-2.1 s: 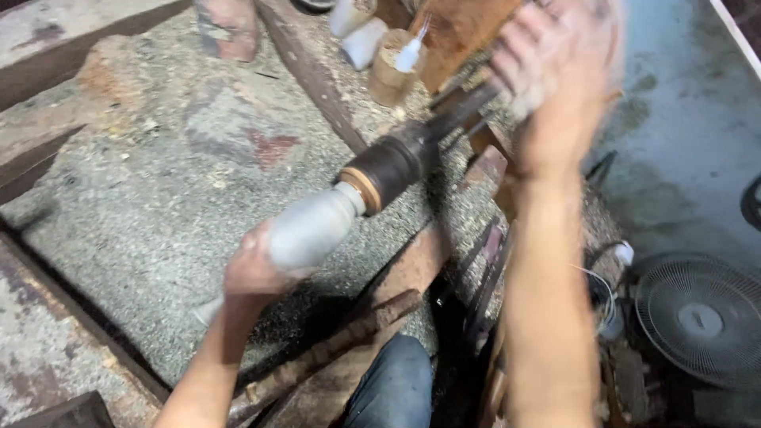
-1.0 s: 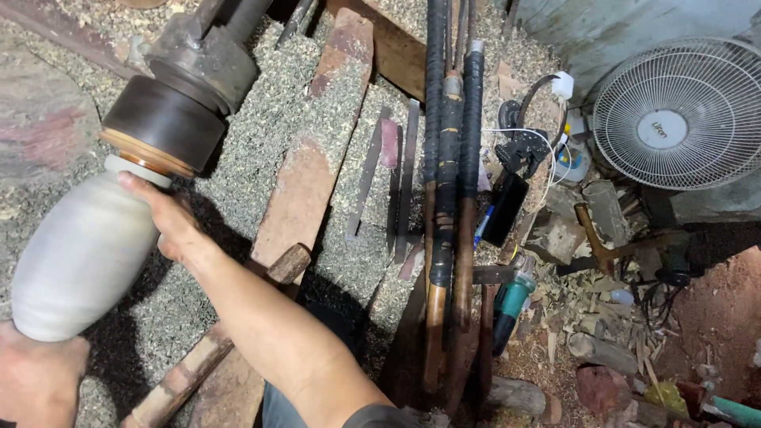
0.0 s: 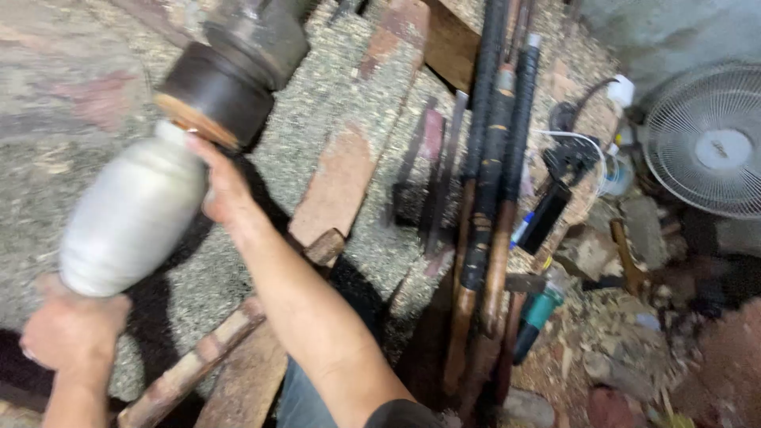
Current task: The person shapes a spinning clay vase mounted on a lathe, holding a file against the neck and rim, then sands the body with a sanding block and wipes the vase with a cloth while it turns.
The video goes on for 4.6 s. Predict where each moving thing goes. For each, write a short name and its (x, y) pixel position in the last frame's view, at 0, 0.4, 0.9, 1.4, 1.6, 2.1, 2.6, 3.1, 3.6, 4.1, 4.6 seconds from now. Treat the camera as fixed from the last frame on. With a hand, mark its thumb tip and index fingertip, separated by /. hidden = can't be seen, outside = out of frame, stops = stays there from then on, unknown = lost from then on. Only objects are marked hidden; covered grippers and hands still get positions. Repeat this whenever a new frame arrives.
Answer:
pale grey turned vase: (131, 216) (141, 212) (131, 207) (130, 206) (128, 208) (149, 192) (199, 186) (128, 211) (119, 216) (100, 228) (124, 221)
left hand: (113, 302)/(54, 299) (110, 294)/(63, 280) (94, 292)/(44, 273) (93, 299)/(48, 279) (86, 289)/(40, 272) (38, 307)/outside (24, 352)/(19, 303) (68, 346)/(82, 302) (75, 352)/(93, 311) (69, 384)/(89, 308) (44, 377)/(71, 325)
right hand: (190, 138)/(187, 142) (205, 132)/(180, 130) (196, 128)/(183, 131) (196, 129)/(166, 133) (199, 131)/(166, 134) (165, 141)/(190, 135) (222, 144)/(213, 131) (152, 151)/(209, 139) (149, 274)/(223, 203) (133, 291)/(86, 225) (175, 244)/(82, 194)

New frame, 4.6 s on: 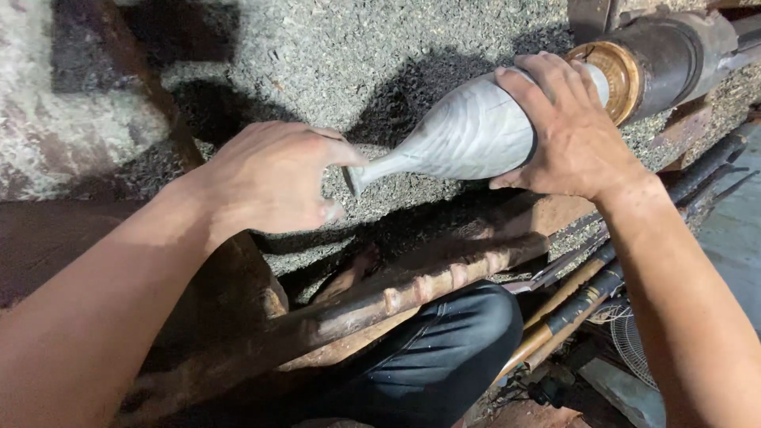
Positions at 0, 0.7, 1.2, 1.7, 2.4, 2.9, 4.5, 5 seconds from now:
pale grey turned vase: (490, 128) (501, 130) (512, 139) (511, 133) (469, 139) (464, 134) (573, 263) (573, 263)
long chisel with black wrap, silver ferrule and wooden handle: (653, 285) (653, 285) (653, 285) hidden hidden hidden (655, 351) (663, 361)
left hand: (320, 216)/(357, 176) (428, 205)/(365, 99) (410, 179)/(377, 99) (413, 176)/(384, 91) (355, 186)/(354, 130) (314, 195)/(346, 156) unknown
right hand: (500, 186)/(501, 75) (468, 184)/(560, 128) (487, 192)/(559, 129) (501, 176)/(550, 118) (467, 180)/(554, 139) (468, 187)/(441, 90) (516, 355)/(563, 336) (517, 366)/(567, 346)

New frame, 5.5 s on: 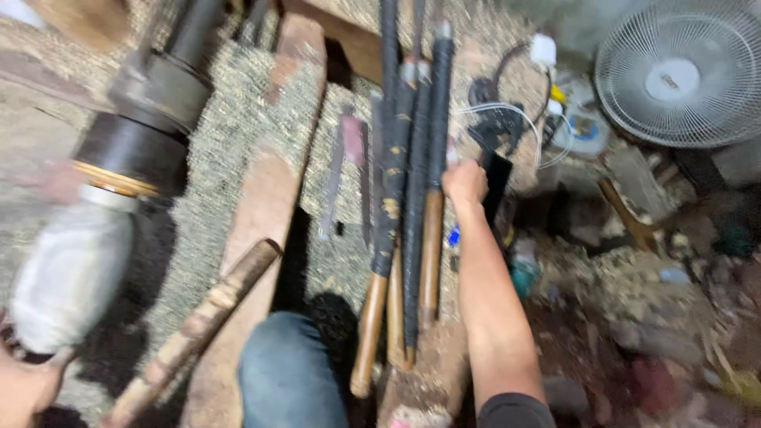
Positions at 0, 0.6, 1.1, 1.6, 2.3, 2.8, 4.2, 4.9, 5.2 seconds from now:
pale grey turned vase: (71, 279) outside stops
maroon sandpaper piece: (453, 157) (427, 187) outside outside outside outside (8, 251) outside outside
left hand: (79, 340)/(9, 324) outside outside (24, 272)/outside (44, 361)/outside (50, 292)/outside (74, 248)/(24, 227) (54, 381)/outside outside
right hand: (450, 165)/(455, 168) (440, 204)/(448, 201) (169, 287)/(164, 268) (69, 237)/(38, 218) (31, 290)/outside (56, 230)/(34, 224) (83, 240)/(86, 221) (56, 319)/(41, 322) outside/(6, 344)

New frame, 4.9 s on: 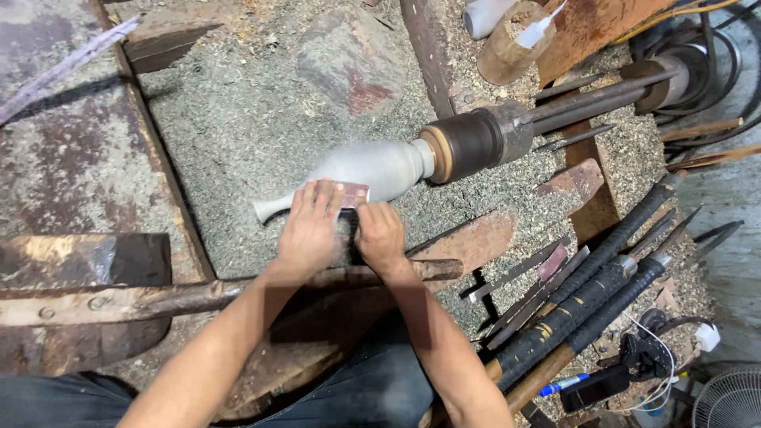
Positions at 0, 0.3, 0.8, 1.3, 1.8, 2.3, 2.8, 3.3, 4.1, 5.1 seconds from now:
maroon sandpaper piece: (345, 195) (368, 211) (349, 197) (323, 202) (302, 218) (299, 221) (337, 195) (382, 205) (269, 215) (393, 189)
left hand: (343, 241)/(339, 183) (357, 199)/(357, 189) (340, 198)/(342, 164) (313, 194)/(310, 175) (297, 187)/(296, 177) (293, 189)/(293, 181) (342, 164)/(340, 162) (377, 182)/(380, 174) (270, 226)/(277, 233) (382, 210)/(384, 175)
right hand: (367, 212)/(361, 206) (360, 209)/(372, 211) (348, 205)/(367, 220) (326, 207)/(343, 226) (290, 220)/(309, 229) (283, 222)/(298, 228) (328, 199)/(344, 220) (375, 201)/(379, 186) (293, 232)/(259, 218) (412, 206)/(394, 189)

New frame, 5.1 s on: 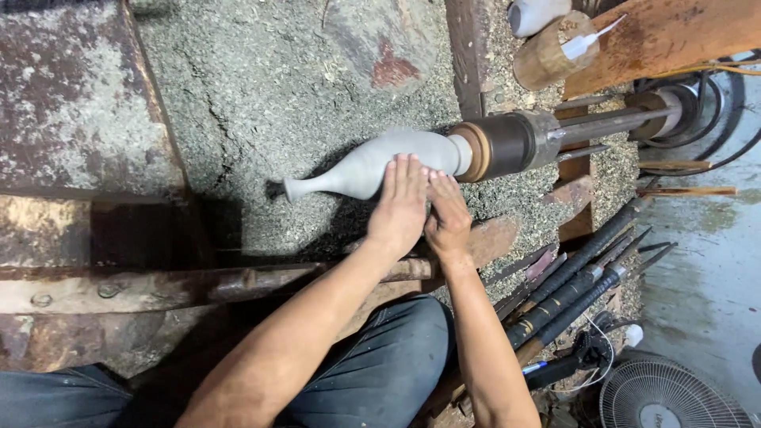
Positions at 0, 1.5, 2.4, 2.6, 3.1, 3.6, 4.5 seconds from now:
maroon sandpaper piece: (426, 181) (439, 181) (433, 175) (450, 175) (469, 157) (458, 148) (360, 198)
left hand: (413, 200)/(420, 165) (427, 193)/(436, 165) (416, 202)/(427, 158) (440, 187)/(450, 152) (452, 168)/(464, 138) (443, 178)/(449, 134) (352, 197)/(337, 182)
right hand: (441, 200)/(427, 180) (445, 192)/(445, 172) (443, 192)/(434, 172) (452, 187)/(453, 169) (468, 174)/(464, 160) (458, 166)/(460, 146) (354, 209)/(357, 194)

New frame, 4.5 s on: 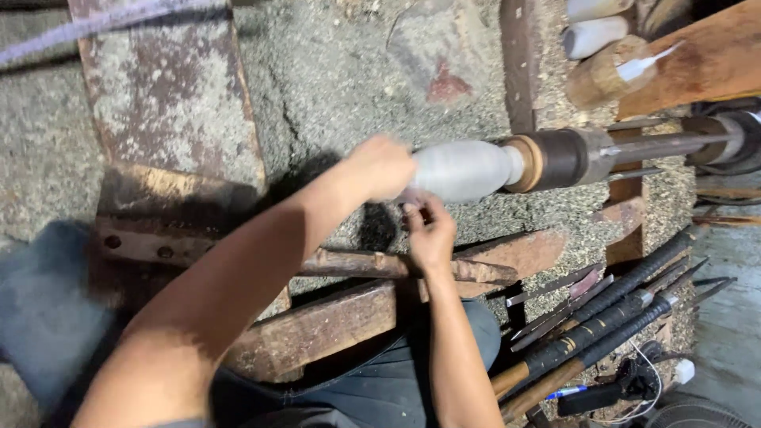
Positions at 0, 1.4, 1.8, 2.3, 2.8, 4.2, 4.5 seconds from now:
maroon sandpaper piece: (411, 197) (350, 189) (383, 183) (389, 189) (425, 190) (454, 288) (482, 187)
left hand: (403, 195)/(390, 180) (344, 199)/(329, 179) (371, 183)/(362, 164) (389, 168)/(387, 163) (425, 167)/(425, 160) (424, 268)/(418, 273) (404, 265)/(395, 245)
right hand: (405, 206)/(410, 192) (345, 202)/(363, 209) (374, 188)/(384, 207) (378, 191)/(392, 213) (415, 187)/(419, 205) (463, 319)/(460, 280) (476, 216)/(476, 174)

